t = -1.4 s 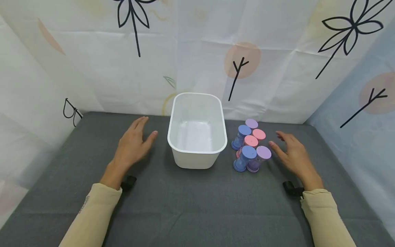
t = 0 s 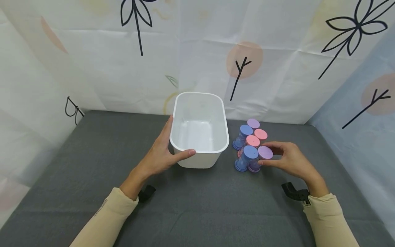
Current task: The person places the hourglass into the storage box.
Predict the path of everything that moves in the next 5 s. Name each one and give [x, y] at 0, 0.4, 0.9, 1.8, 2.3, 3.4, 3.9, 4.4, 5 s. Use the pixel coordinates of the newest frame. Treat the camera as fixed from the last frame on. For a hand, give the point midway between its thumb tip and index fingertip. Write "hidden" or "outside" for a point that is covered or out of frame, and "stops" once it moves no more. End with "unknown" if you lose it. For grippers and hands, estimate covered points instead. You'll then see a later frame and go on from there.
purple hourglass: [260, 159] [260, 159] [261, 159] [277, 151] [288, 143] [199, 95] [190, 108] [191, 112] [189, 116]
right hand: [260, 156] [260, 157] [261, 157] [283, 146] [292, 132] [192, 83] [182, 98] [183, 104] [185, 110]

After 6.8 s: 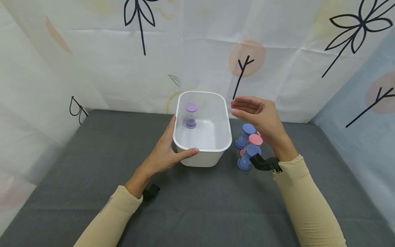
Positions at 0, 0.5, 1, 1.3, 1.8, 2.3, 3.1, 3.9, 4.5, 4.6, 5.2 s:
pink hourglass: [259, 134] [259, 134] [259, 134] [259, 134] [259, 134] [261, 137] [261, 138] [283, 128] [297, 126] [295, 127] [274, 129]
right hand: [233, 106] [259, 125] [271, 127] [272, 129] [267, 133] [263, 134] [262, 134] [288, 120] [303, 113] [301, 114] [274, 115]

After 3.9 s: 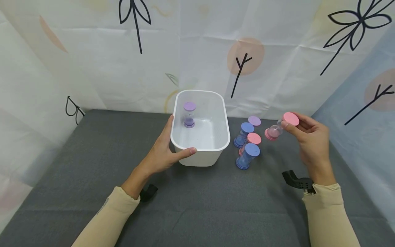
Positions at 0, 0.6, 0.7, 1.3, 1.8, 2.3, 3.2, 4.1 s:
pink hourglass: [281, 127] [295, 126] [293, 126] [270, 128] [231, 109] [200, 104] [193, 123] [187, 124]
right hand: [286, 119] [301, 112] [300, 112] [272, 114] [226, 96] [189, 92] [181, 116] [183, 118]

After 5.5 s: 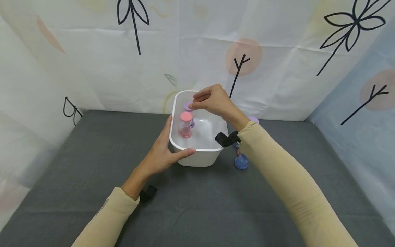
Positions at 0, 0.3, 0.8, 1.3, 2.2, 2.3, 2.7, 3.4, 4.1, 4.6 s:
pink hourglass: [239, 152] [239, 152] [239, 152] [239, 152] [239, 152] [239, 152] [247, 143] [251, 142] [289, 123] [287, 128]
right hand: [190, 103] [201, 102] [235, 116] [259, 128] [256, 139] [256, 140] [253, 140] [253, 140] [297, 113] [291, 114]

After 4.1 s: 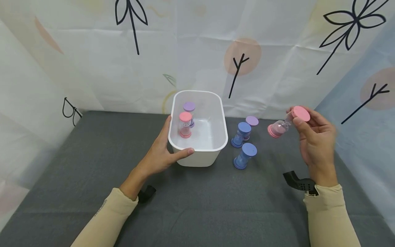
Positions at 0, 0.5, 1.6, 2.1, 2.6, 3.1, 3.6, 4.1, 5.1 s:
pink hourglass: [288, 123] [285, 127] [200, 122] [191, 131] [185, 135] stops
right hand: [297, 113] [290, 114] [190, 111] [179, 121] [182, 129] [183, 130] [184, 127] [191, 117] [251, 136]

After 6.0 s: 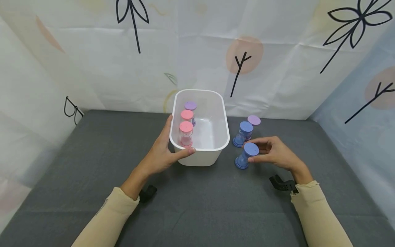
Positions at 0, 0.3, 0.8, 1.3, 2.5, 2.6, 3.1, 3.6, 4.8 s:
blue hourglass: [246, 156] [247, 155] [262, 138] [271, 140] [203, 127] [200, 131] [193, 141] [188, 142] [186, 141]
right hand: [247, 154] [248, 151] [265, 130] [270, 128] [190, 120] [187, 125] [179, 143] [182, 146] [180, 133]

